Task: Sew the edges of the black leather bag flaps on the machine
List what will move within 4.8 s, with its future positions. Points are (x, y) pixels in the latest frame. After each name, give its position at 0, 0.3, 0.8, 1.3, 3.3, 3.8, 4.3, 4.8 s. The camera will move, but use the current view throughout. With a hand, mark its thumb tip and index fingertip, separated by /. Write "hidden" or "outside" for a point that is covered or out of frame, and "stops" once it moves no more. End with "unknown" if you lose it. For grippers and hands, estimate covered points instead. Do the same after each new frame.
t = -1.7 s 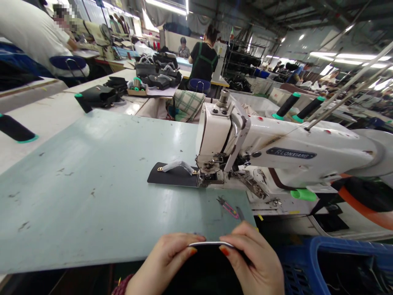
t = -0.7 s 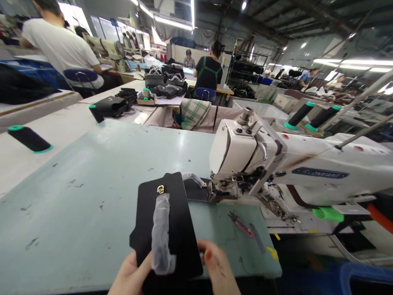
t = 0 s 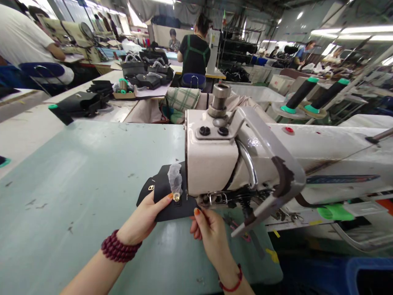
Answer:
black leather bag flap with wrapped handle: (174, 193) (174, 191) (176, 193) (176, 191) (173, 186) (168, 195) (163, 206) (165, 206)
left hand: (176, 193)/(179, 188) (179, 189)/(180, 182) (174, 203)/(181, 195) unknown
right hand: (197, 207)/(192, 224) (197, 205)/(191, 220) (198, 206)/(192, 219) (198, 208)/(195, 219) (179, 240)/(176, 252) (187, 241)/(183, 254) (201, 236)/(197, 251) (208, 217)/(202, 223)

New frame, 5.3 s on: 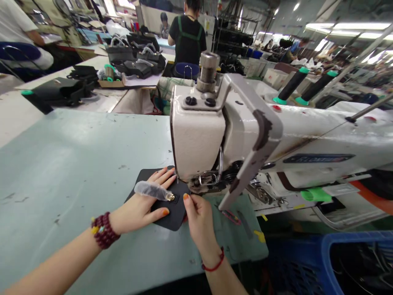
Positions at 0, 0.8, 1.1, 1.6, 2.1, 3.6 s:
black leather bag flap with wrapped handle: (159, 197) (154, 212) (163, 213) (162, 210) (162, 210) (152, 205)
black leather bag flap with wrapped handle: (156, 177) (156, 177) (156, 177) (164, 174) (77, 171) hidden
pink thread snips: (230, 216) (230, 216) (230, 216) (231, 209) (176, 196) (235, 216)
left hand: (168, 209)/(176, 181) (180, 205)/(181, 183) (166, 247)/(173, 222) (171, 172)/(166, 173) (52, 176)/(63, 185) (182, 213)/(187, 183)
right hand: (187, 194)/(189, 212) (192, 195)/(189, 209) (195, 197)/(196, 214) (235, 216)/(230, 211) (182, 199)/(184, 197) unknown

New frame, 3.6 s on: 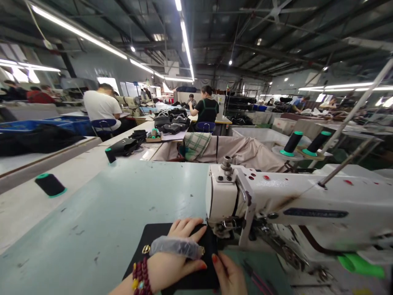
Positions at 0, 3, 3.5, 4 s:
black leather bag flap with wrapped handle: (174, 254) (171, 241) (172, 237) (176, 241)

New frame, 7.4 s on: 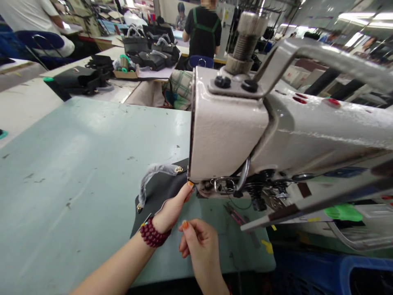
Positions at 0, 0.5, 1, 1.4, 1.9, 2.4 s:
black leather bag flap with wrapped handle: (161, 192) (163, 207) (164, 211) (166, 206) (161, 221) (179, 237)
left hand: (194, 182)/(195, 192) (192, 187)/(199, 194) (192, 186)/(198, 191) (191, 227)/(193, 238) unknown
right hand: (182, 221)/(177, 234) (196, 217)/(192, 233) (207, 208)/(202, 221) (206, 205)/(198, 208) (191, 191)/(183, 198) (195, 194)/(193, 209)

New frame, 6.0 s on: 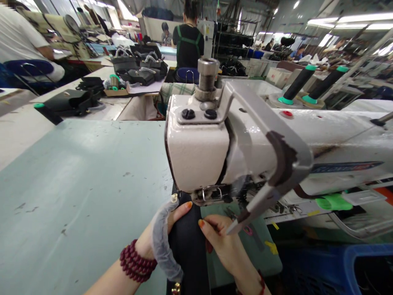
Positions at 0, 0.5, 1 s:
black leather bag flap with wrapped handle: (186, 244) (188, 238) (191, 238)
right hand: (199, 219)/(207, 240) (199, 205)/(199, 217) (201, 201)/(196, 210)

